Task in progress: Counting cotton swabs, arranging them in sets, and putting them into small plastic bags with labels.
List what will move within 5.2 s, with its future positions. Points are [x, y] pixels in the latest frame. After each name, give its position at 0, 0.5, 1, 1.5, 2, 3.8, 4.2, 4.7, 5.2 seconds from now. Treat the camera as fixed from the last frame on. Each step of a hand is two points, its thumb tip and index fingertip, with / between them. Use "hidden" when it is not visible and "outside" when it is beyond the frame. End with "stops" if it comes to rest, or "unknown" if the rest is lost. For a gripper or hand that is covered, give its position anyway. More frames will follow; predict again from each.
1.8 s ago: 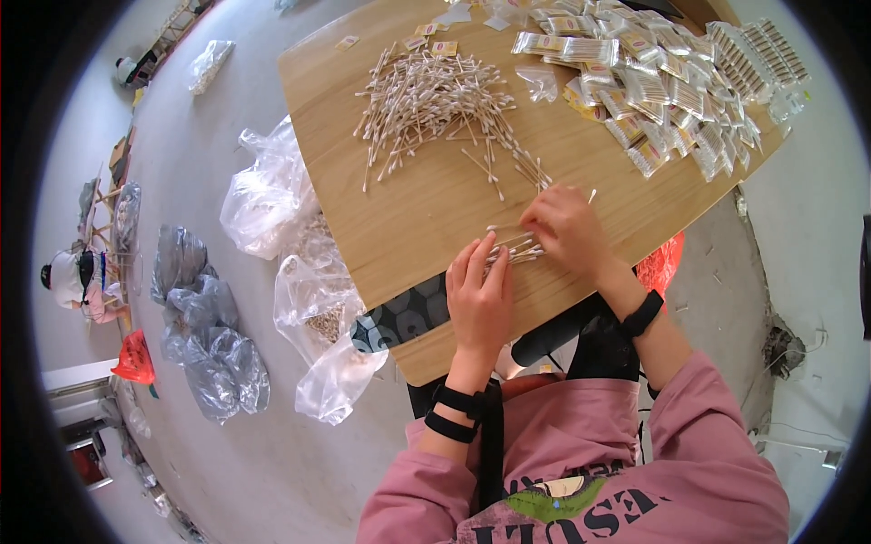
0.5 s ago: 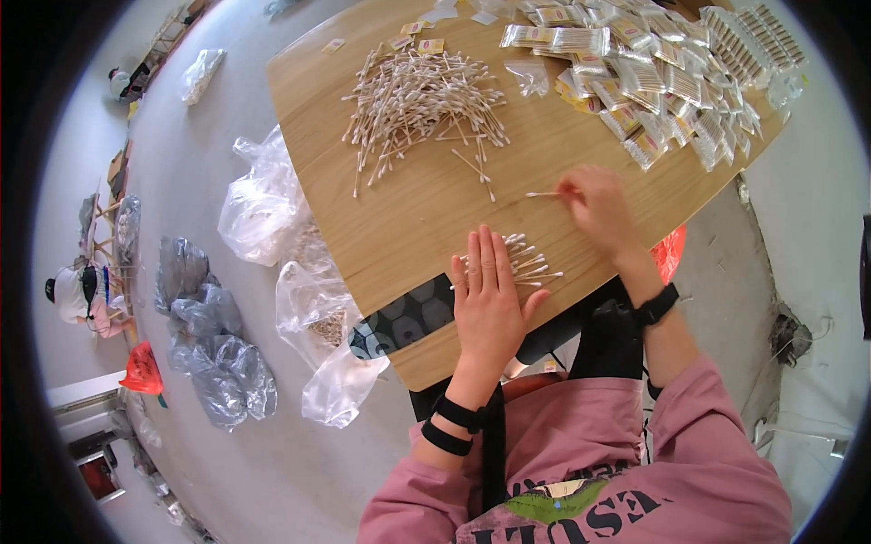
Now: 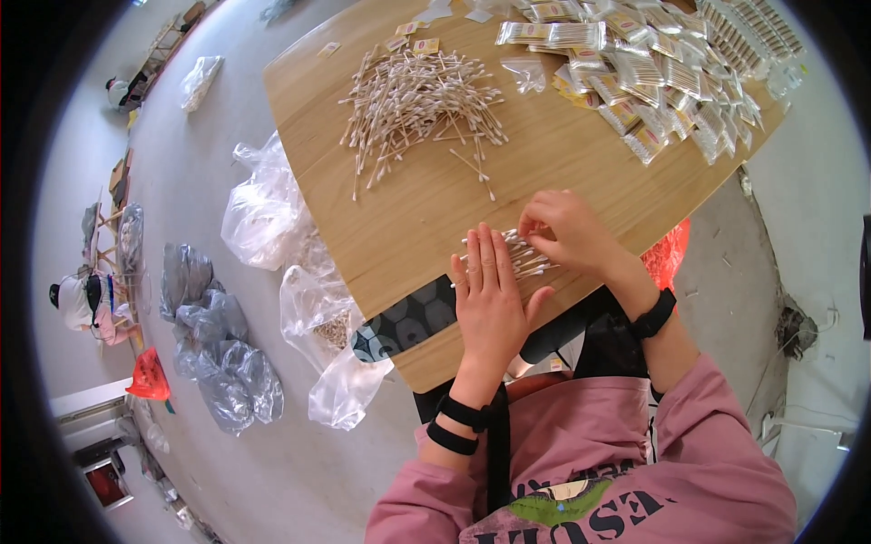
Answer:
set of cotton swabs: [514, 257] [517, 258] [517, 258] [519, 255] [495, 255] [509, 247] stops
single cotton swab: [548, 208] [547, 225] [547, 203] [531, 228] [527, 265] hidden hidden hidden hidden
left hand: [550, 286]/[492, 235] [551, 284]/[489, 232] [545, 285]/[488, 234] [544, 284]/[490, 234] [535, 279]/[532, 263] [542, 274]/[475, 216] [548, 305]/[487, 243] [555, 303]/[487, 242] [554, 308]/[484, 234]
right hand: [535, 234]/[532, 230] [572, 222]/[571, 212] [583, 218]/[581, 214] [567, 213]/[549, 215] [567, 239]/[544, 238] [558, 277]/[555, 242] [546, 272]/[539, 248] [563, 259]/[561, 252] [541, 274]/[536, 267]

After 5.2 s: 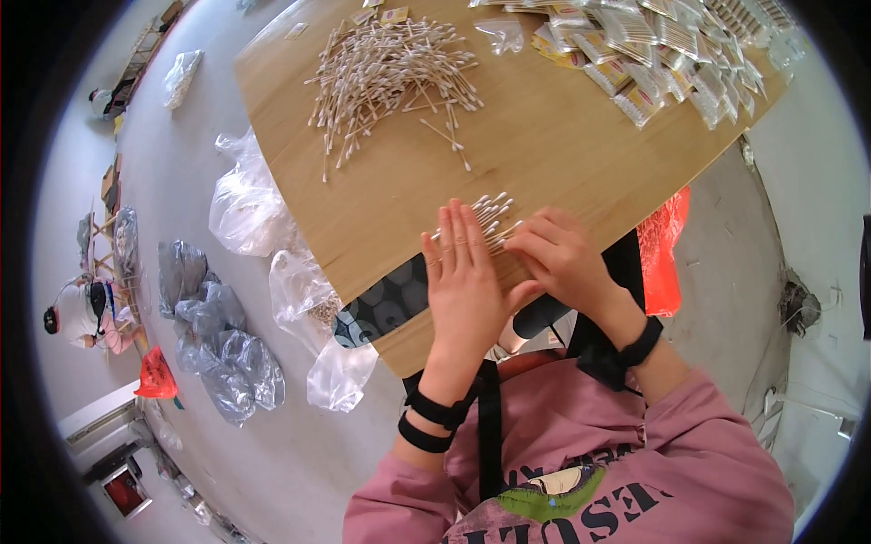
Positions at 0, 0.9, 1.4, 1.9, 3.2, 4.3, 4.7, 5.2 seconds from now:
left hand: [542, 285]/[462, 209] [532, 254]/[458, 198] [393, 264]/[377, 226] [406, 229]/[407, 187] unknown
right hand: [525, 249]/[520, 243] [552, 207]/[547, 193] [539, 172]/[522, 150] [492, 174]/[477, 170] [555, 224]/[546, 195] [511, 224]/[501, 211] [581, 231]/[580, 226] [684, 224]/[688, 202]

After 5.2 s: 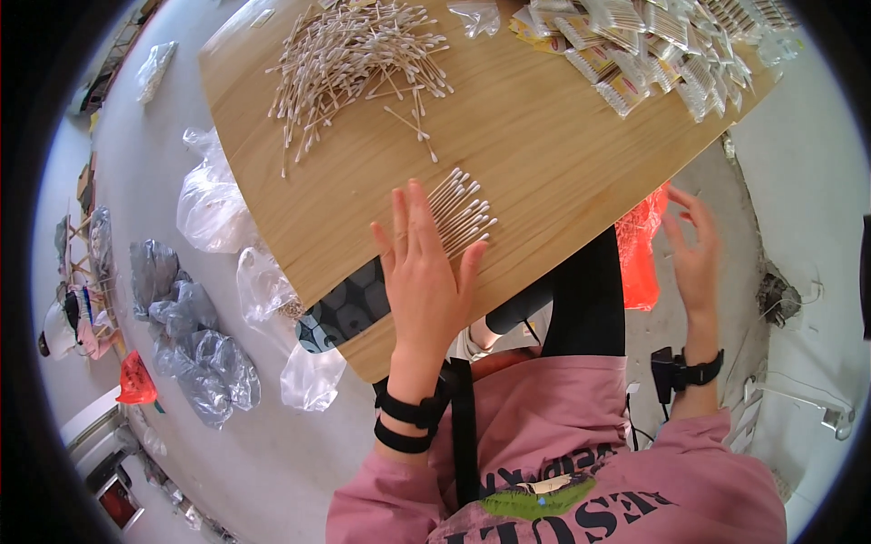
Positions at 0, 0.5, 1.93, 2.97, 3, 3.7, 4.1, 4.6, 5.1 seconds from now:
set of cotton swabs: [453, 216] [456, 225] [461, 232] [464, 229] [464, 229] [464, 229] [464, 228] hidden hidden
left hand: [477, 241]/[414, 188] [386, 266]/[358, 222] [519, 272]/[438, 211] unknown
right hand: [667, 217]/[671, 195] [493, 153]/[467, 132] [516, 231]/[511, 241] [512, 218]/[504, 226] [512, 217]/[503, 225] [508, 215]/[497, 220] [507, 215]/[496, 219] [509, 212]/[493, 213] [504, 202]/[487, 205]

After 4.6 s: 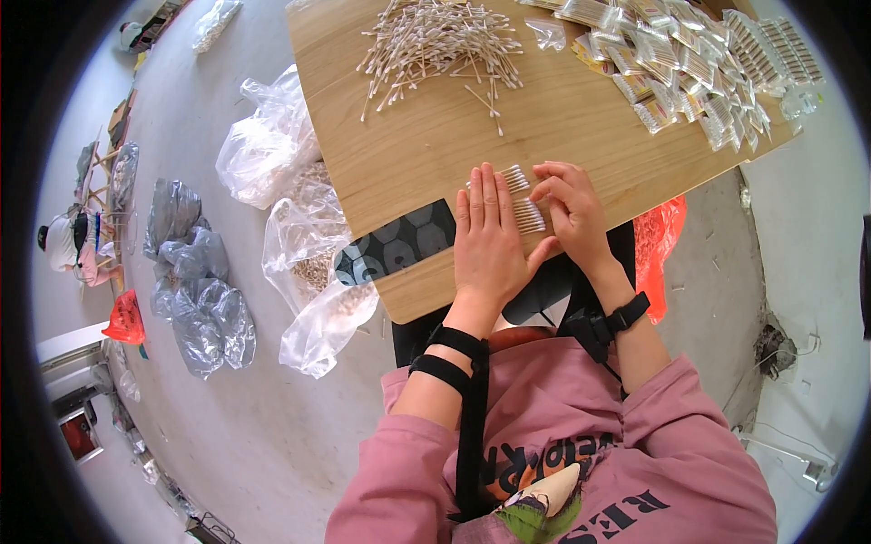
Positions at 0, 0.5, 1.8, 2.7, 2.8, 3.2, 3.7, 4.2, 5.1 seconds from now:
set of cotton swabs: hidden hidden [509, 231] [444, 209] [449, 209] [458, 218] stops
small clear plastic bag: [547, 33] [547, 33] [547, 33] [547, 33] [547, 33] [547, 33] [524, 55] [491, 330] [430, 388]
right hand: [552, 195]/[539, 192] [549, 187]/[534, 185] [527, 172]/[537, 135] [441, 199]/[427, 154] [445, 198]/[432, 151] [444, 182]/[439, 137] [546, 103]/[542, 80] [538, 355]/[524, 346] [455, 411]/[451, 391]

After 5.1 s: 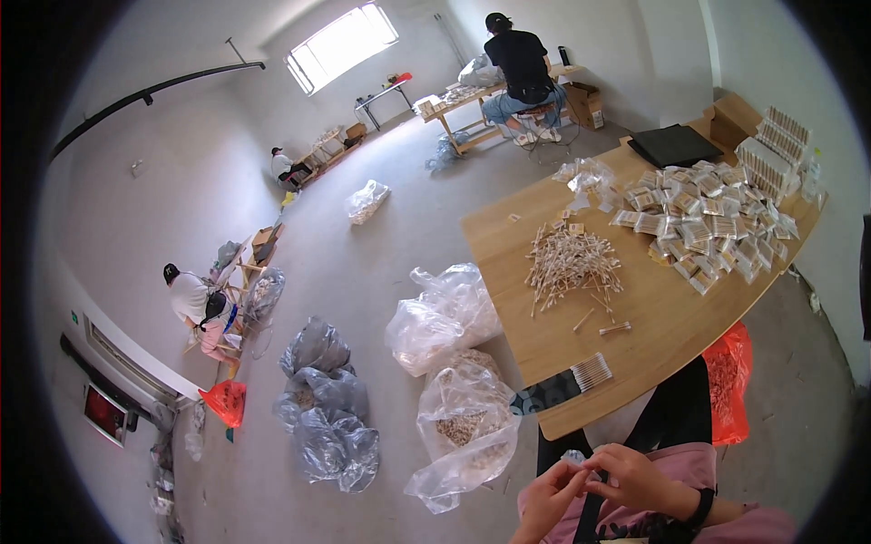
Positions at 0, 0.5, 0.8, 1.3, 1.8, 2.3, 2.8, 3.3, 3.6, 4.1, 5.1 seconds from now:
set of cotton swabs: [592, 373] [592, 373] [592, 373] [592, 373] [592, 373] [592, 373] [592, 373] [590, 380] [584, 384] [577, 388] [563, 395]
small clear plastic bag: [574, 461] [599, 452] [593, 449] [553, 462] [513, 413] [530, 403] [542, 397] stops
left hand: [584, 472]/[588, 471] [609, 476]/[604, 478] [602, 490]/[588, 489] [568, 469]/[557, 442] [517, 421]/[503, 410] [534, 422]/[531, 383] [560, 420]/[546, 379] [572, 419]/[535, 384] [553, 426]/[535, 377] [551, 418]/[541, 368] [556, 415]/[545, 372]
right hand: [586, 484]/[586, 469] [604, 467]/[606, 463] [610, 455]/[613, 447] [586, 467]/[582, 451] [603, 450]/[599, 433] [608, 444]/[604, 425] [610, 438]/[606, 420] [582, 357]/[575, 338] [577, 361]/[564, 340] unknown

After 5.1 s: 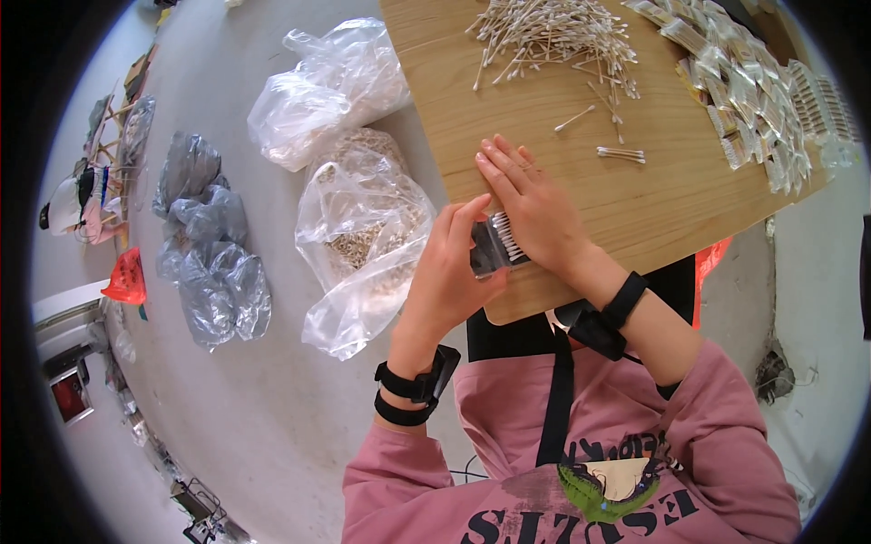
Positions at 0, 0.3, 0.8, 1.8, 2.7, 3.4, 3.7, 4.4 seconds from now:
set of cotton swabs: [513, 235] [499, 242] [487, 245] [476, 252] [485, 244] [477, 249] stops
small clear plastic bag: [483, 250] [480, 250] [475, 251] [469, 256] [464, 251] stops
left hand: [500, 270]/[490, 197] [500, 272]/[486, 195] [497, 268]/[477, 197] [495, 265]/[476, 204] [437, 222]/[445, 243] [630, 190]/[622, 187] [625, 190]/[619, 191] [636, 204]/[627, 176]
right hand: [501, 197]/[483, 157] [484, 202]/[472, 158] [481, 203]/[468, 161] [477, 218]/[466, 170] [546, 204]/[521, 168] [670, 128]/[676, 106] [645, 106]/[657, 84] [647, 255]/[651, 235]

